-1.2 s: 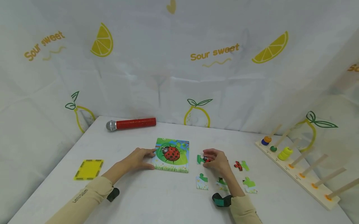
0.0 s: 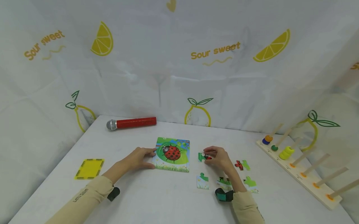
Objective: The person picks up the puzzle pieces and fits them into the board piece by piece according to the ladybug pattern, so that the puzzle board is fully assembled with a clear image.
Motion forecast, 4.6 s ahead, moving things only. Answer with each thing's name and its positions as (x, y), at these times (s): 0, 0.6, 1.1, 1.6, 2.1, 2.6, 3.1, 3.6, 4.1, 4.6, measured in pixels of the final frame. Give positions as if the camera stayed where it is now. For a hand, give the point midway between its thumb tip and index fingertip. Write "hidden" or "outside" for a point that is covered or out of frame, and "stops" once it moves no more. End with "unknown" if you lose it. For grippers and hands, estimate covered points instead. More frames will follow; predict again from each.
green ladybug-head puzzle piece: (204, 157) (203, 157) (204, 157) (199, 158) (196, 158) (195, 157) (196, 156) (196, 156) (196, 155) (196, 150)
right hand: (209, 157) (209, 158) (212, 159) (208, 158) (206, 160) (205, 157) (204, 159) (203, 158) (203, 156) (205, 151)

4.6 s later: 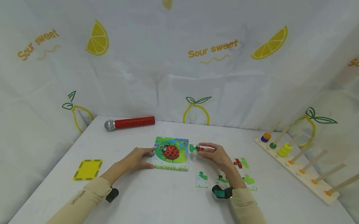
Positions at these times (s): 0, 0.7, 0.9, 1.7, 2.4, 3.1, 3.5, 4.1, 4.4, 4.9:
green ladybug-head puzzle piece: (195, 149) (185, 152) (180, 151) (164, 151) (160, 150) stops
right hand: (204, 150) (193, 153) (189, 153) (173, 153) (168, 151) (168, 152) (168, 152) (169, 152) (169, 153) (170, 149)

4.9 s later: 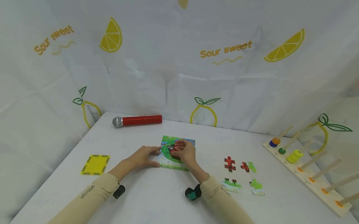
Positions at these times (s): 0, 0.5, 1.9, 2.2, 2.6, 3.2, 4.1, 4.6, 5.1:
right hand: (177, 149) (174, 148) (168, 146) (168, 147) (175, 142) (179, 150) (177, 149) (187, 145) (224, 146)

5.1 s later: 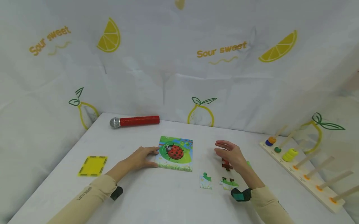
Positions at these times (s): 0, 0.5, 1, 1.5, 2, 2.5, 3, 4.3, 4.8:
red spotted puzzle piece: (227, 165) (227, 165) (227, 162) (223, 162) (223, 162) (224, 161) (221, 158) (190, 152) (182, 152)
right hand: (221, 146) (236, 154) (234, 162) (231, 161) (230, 163) (232, 163) (229, 159) (199, 153) (190, 152)

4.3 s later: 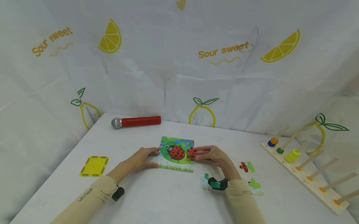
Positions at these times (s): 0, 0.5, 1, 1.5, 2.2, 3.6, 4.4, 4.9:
red spotted puzzle piece: (191, 153) (183, 153) (176, 152) stops
right hand: (200, 154) (192, 153) (185, 153) (183, 152) (183, 152) (183, 151) (204, 144) (247, 151)

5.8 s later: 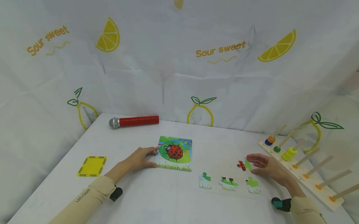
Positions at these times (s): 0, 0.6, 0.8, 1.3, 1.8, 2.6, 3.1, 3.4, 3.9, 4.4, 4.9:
red and green puzzle piece: (245, 166) (244, 166) (244, 167) (243, 167) (243, 163) (226, 161) (219, 161) (214, 160) (201, 156) (188, 152) (185, 151)
right hand: (255, 164) (252, 167) (251, 170) (251, 169) (252, 166) (235, 162) (228, 162) (223, 161) (210, 158) (197, 153) (191, 153)

